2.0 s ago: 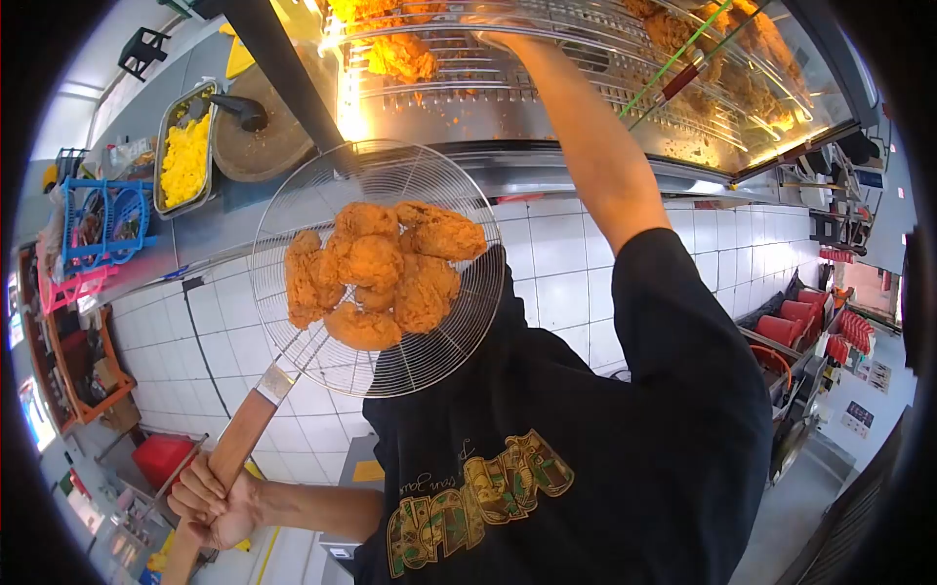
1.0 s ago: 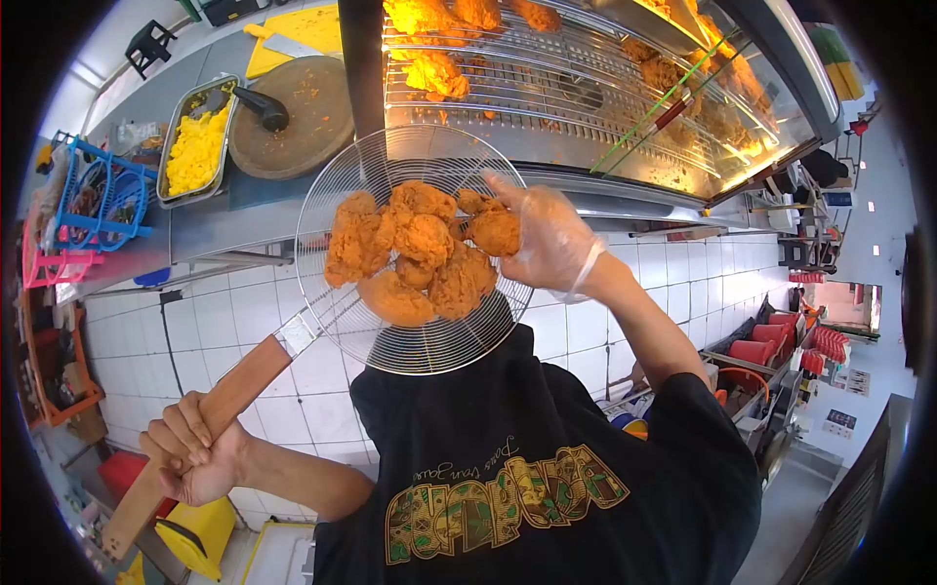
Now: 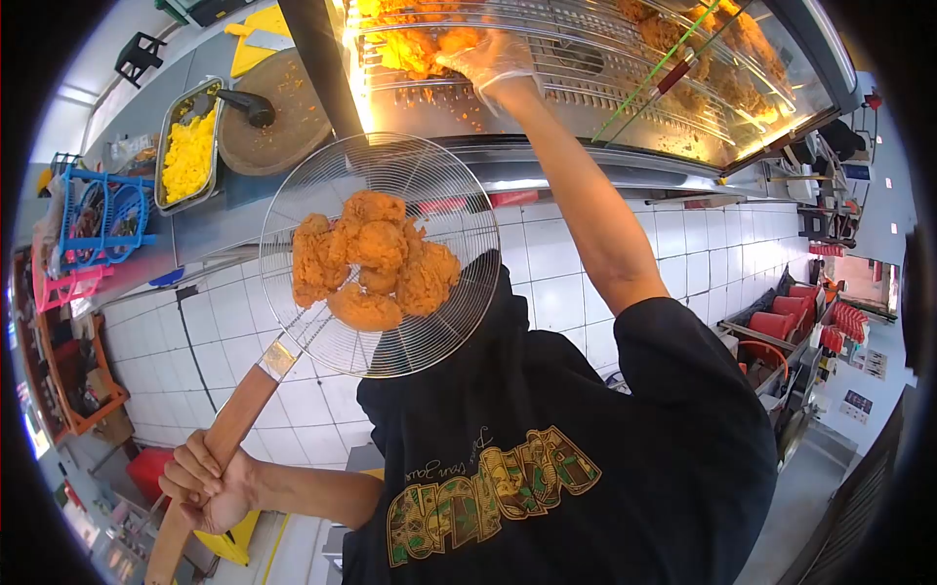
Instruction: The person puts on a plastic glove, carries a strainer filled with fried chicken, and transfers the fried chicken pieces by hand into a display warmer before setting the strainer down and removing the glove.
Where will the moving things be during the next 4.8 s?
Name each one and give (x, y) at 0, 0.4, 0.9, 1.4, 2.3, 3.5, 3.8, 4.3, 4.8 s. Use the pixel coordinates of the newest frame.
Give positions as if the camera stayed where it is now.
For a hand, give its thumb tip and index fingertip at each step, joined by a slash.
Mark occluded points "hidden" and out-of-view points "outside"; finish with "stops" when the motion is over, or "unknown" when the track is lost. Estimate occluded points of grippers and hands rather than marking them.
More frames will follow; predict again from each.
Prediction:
wire strainer with wooden handle: (379, 256) (385, 254) (398, 255) (388, 258) (391, 256) (405, 252) (403, 251) (407, 244) (420, 238)
round fried chicken piece: (378, 244) (378, 244) (412, 238) (401, 215) (538, 73) (509, 64) hidden hidden hidden
left hand: (179, 507)/(196, 500) (172, 496)/(190, 486) (164, 475)/(183, 467) (164, 479)/(180, 469) (174, 478)/(191, 473) (171, 465)/(184, 462) (173, 464)/(186, 462) (169, 469)/(185, 466) (166, 466)/(185, 457)
right hand: (449, 64)/(479, 30) (473, 198)/(481, 141) (436, 273)/(372, 197) (419, 282)/(365, 160) (512, 96)/(543, 62) (499, 64)/(523, 43) (495, 51)/(509, 29) (499, 113)/(518, 67) (469, 321)/(482, 203)

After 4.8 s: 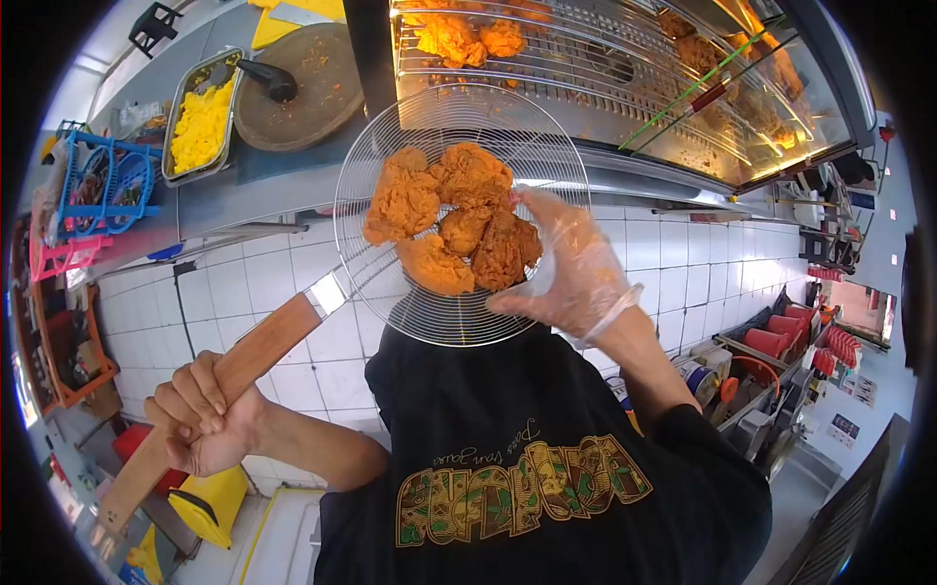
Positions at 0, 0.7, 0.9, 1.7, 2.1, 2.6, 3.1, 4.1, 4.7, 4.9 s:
wire strainer with wooden handle: (461, 216) (432, 222) (433, 226) (439, 221) (451, 216) (471, 220) (493, 214) (468, 200) (470, 206) (464, 188)
craggy fried chicken piece: (505, 252) (580, 105) (573, 81) (545, 0) stops
left hand: (165, 444)/(185, 435) (171, 450)/(188, 443) (170, 451)/(186, 446) (219, 392)/(235, 395) (212, 397)/(223, 401) (233, 334)/(238, 342) (209, 328)/(219, 344) (144, 390)/(160, 393) (138, 375)/(156, 377) (137, 377)/(160, 378)
right hand: (501, 305)/(526, 189) (559, 135)/(598, 69) (550, 10)/(591, 12) (595, 138)/(602, 108) (504, 197)/(515, 136) (488, 145)/(496, 49) (576, 116)/(618, 54) (538, 179)/(485, 125) (529, 205)/(488, 146) (499, 289)/(477, 221)

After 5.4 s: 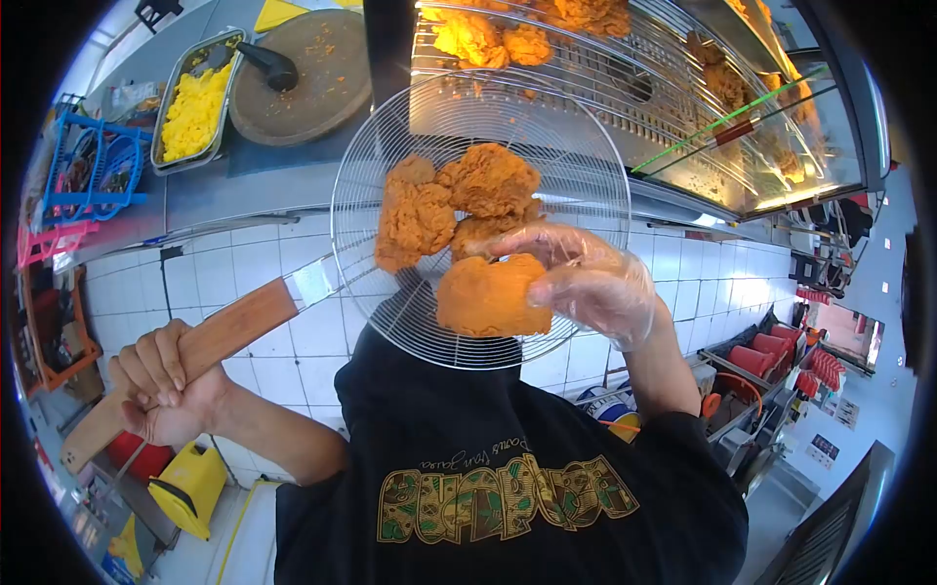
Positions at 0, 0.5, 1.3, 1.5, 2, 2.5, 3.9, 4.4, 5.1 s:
wire strainer with wooden handle: (480, 222) (455, 225) (455, 228) (459, 234) (488, 250) (470, 247) (458, 248) (479, 240) (463, 253)
flat fried chicken piece: (493, 295) (622, 116) (642, 46) (646, 33) stops
large fried chicken piece: (490, 180) (490, 180) (490, 180) (490, 180) (484, 217) (530, 181) hidden hidden hidden
fried chicken drumstick: (480, 235) (480, 235) (480, 235) (480, 235) (480, 235) (480, 235) (480, 235) (478, 261) (598, 118)
left hand: (120, 410)/(143, 403) (130, 407)/(145, 408) (131, 422)/(144, 419) (129, 417)/(143, 412) (147, 415)/(165, 403) (151, 406)/(167, 406) (153, 393)/(167, 397) (152, 389)/(167, 383) (151, 396)/(164, 396)
right hand: (533, 292)/(500, 244) (618, 160)/(622, 96) (644, 63)/(690, 50) (575, 190)/(597, 111) (483, 233)/(503, 167) (584, 173)/(507, 143) (564, 196)/(574, 153) (485, 291)/(492, 235) (562, 146)/(571, 113)

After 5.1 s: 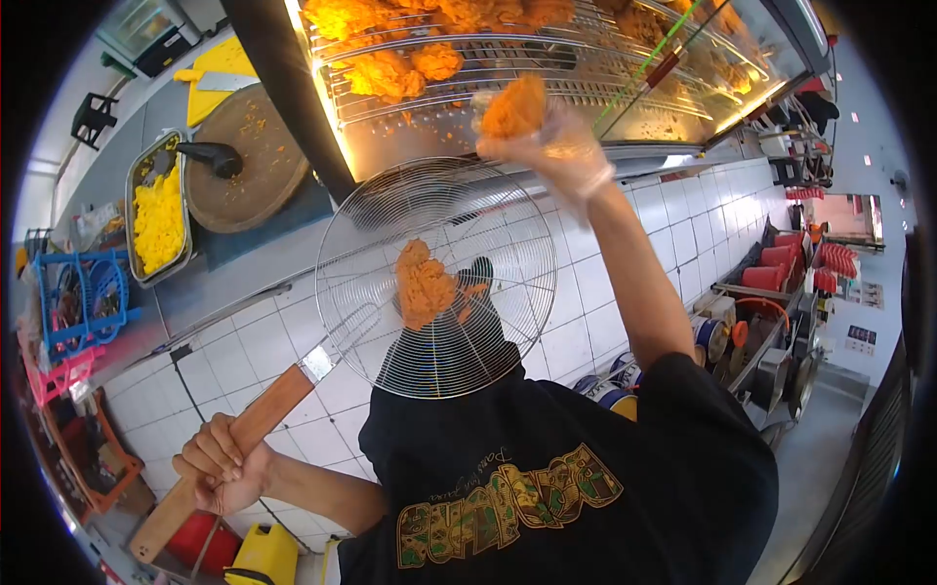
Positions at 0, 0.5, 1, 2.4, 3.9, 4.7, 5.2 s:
wire strainer with wooden handle: (435, 278) (422, 291) (421, 289) (456, 265) (266, 376) (302, 364) (614, 327)
fried chicken drumstick: (514, 110) (503, 63) (529, 53) (529, 53) hidden hidden hidden
long fried chicken piece: (423, 284) (423, 284) (423, 284) (519, 77) hidden hidden hidden
sliding glass door: (700, 73) (700, 73) (700, 73) (700, 73) (594, 69) (513, 61) (536, 32)
left hand: (196, 487)/(209, 484) (198, 492)/(213, 488) (198, 489)/(214, 486) (223, 466)/(237, 461) outside (165, 534)/(184, 537) (391, 266)/(390, 287)
right hand: (485, 151)/(488, 113) (503, 71)/(520, 62) (554, 75)/(561, 63) (509, 110)/(523, 55) (519, 93)/(517, 71) (395, 170)/(395, 133) (643, 399)/(629, 397)

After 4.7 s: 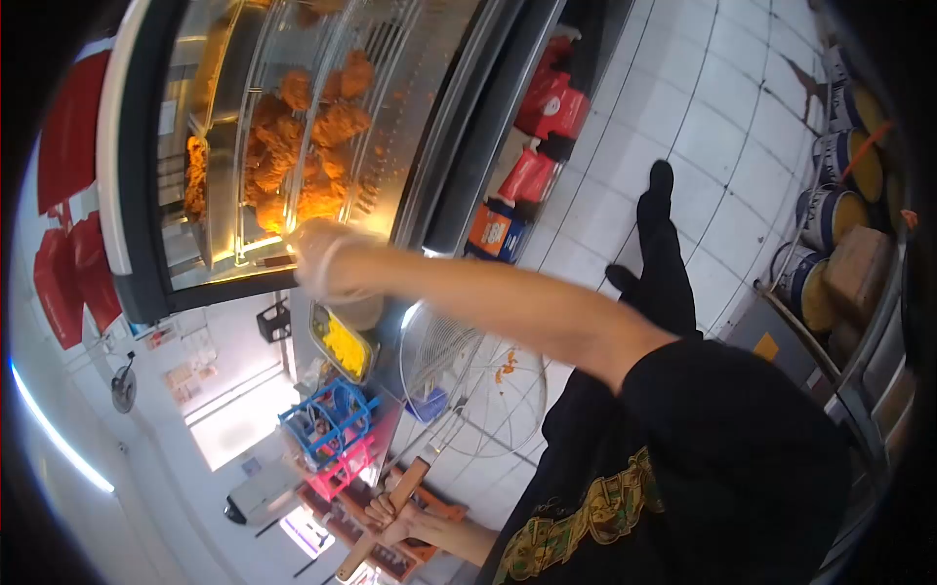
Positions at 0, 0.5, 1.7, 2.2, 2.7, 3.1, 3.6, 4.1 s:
wire strainer with wooden handle: (471, 377) (612, 184) hidden hidden hidden hidden hidden hidden
sliding glass door: (315, 132) (336, 130) stops
left hand: (360, 527)/(377, 528) (342, 325)/(366, 329) unknown
right hand: (315, 276)/(308, 255) (812, 213)/(802, 219) unknown

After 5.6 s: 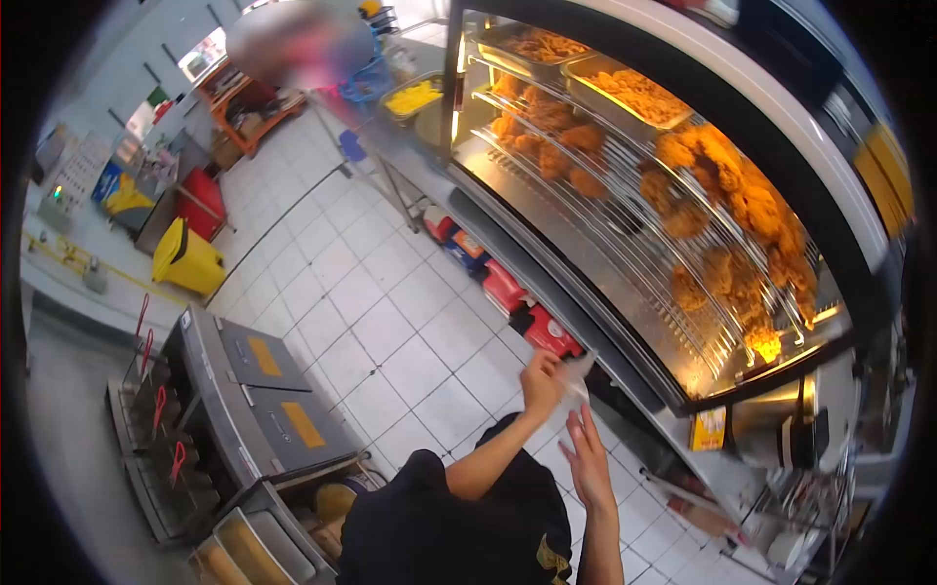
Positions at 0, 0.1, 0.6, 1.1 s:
left hand: (559, 363)/(549, 357) (504, 304)/(499, 314) (509, 242)/(504, 243) (501, 236)/(495, 223)
right hand: (581, 429)/(585, 407) (590, 425)/(583, 405) (636, 506)/(634, 510) (572, 568)/(565, 569)

